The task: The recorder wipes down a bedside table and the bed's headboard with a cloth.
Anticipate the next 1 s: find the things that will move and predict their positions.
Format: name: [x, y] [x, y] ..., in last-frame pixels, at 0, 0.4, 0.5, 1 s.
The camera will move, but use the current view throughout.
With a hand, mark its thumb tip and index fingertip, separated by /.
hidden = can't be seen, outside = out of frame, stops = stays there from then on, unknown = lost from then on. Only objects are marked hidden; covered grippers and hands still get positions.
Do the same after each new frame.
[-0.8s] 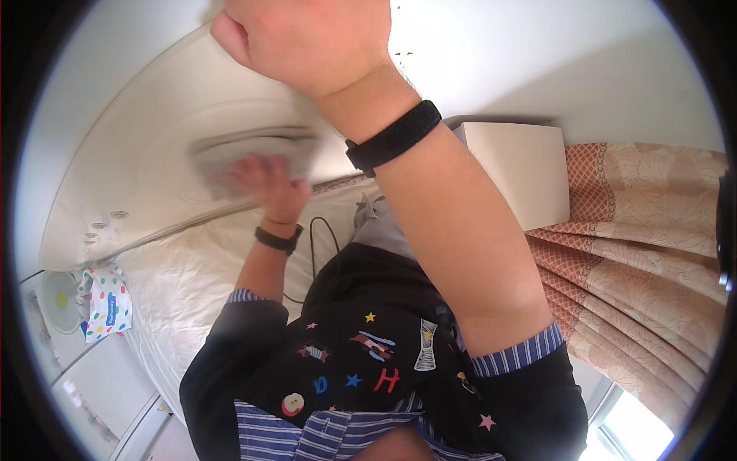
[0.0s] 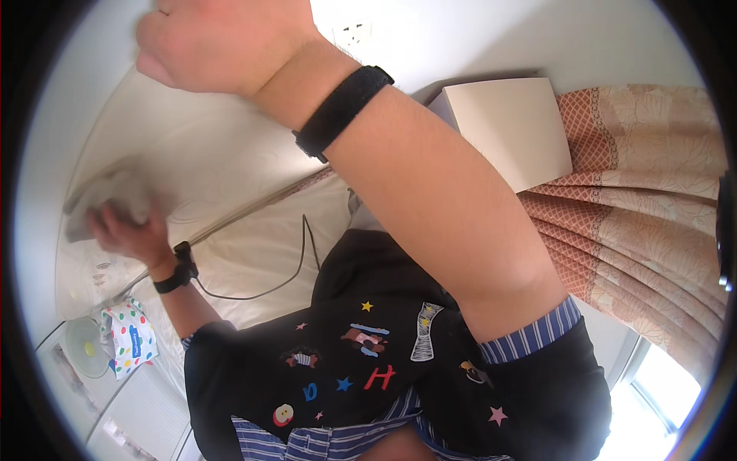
gray cleaning cloth: [109, 202] [102, 205] [134, 185] [256, 164]
left hand: [153, 192]/[108, 195] [130, 182]/[91, 204] [154, 168]/[112, 191] [263, 177]/[261, 156]

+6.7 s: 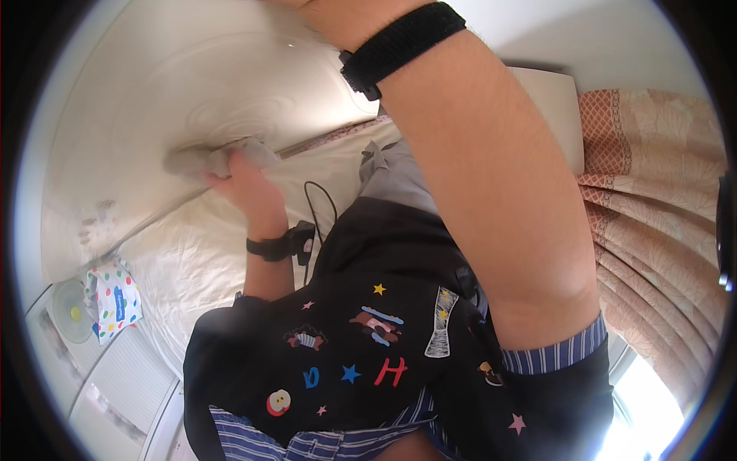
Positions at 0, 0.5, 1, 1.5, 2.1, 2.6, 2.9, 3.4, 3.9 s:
gray cleaning cloth: [219, 159] [315, 150] [360, 124] [122, 118] [367, 23] [247, 89] [109, 171] outside [319, 44]
left hand: [232, 146]/[204, 148] [304, 133]/[311, 134] [356, 108]/[364, 107] [80, 164]/[90, 131] [402, 49]/[381, 41] [197, 96]/[215, 52] [92, 148]/[99, 129] outside [321, 80]/[310, 75]

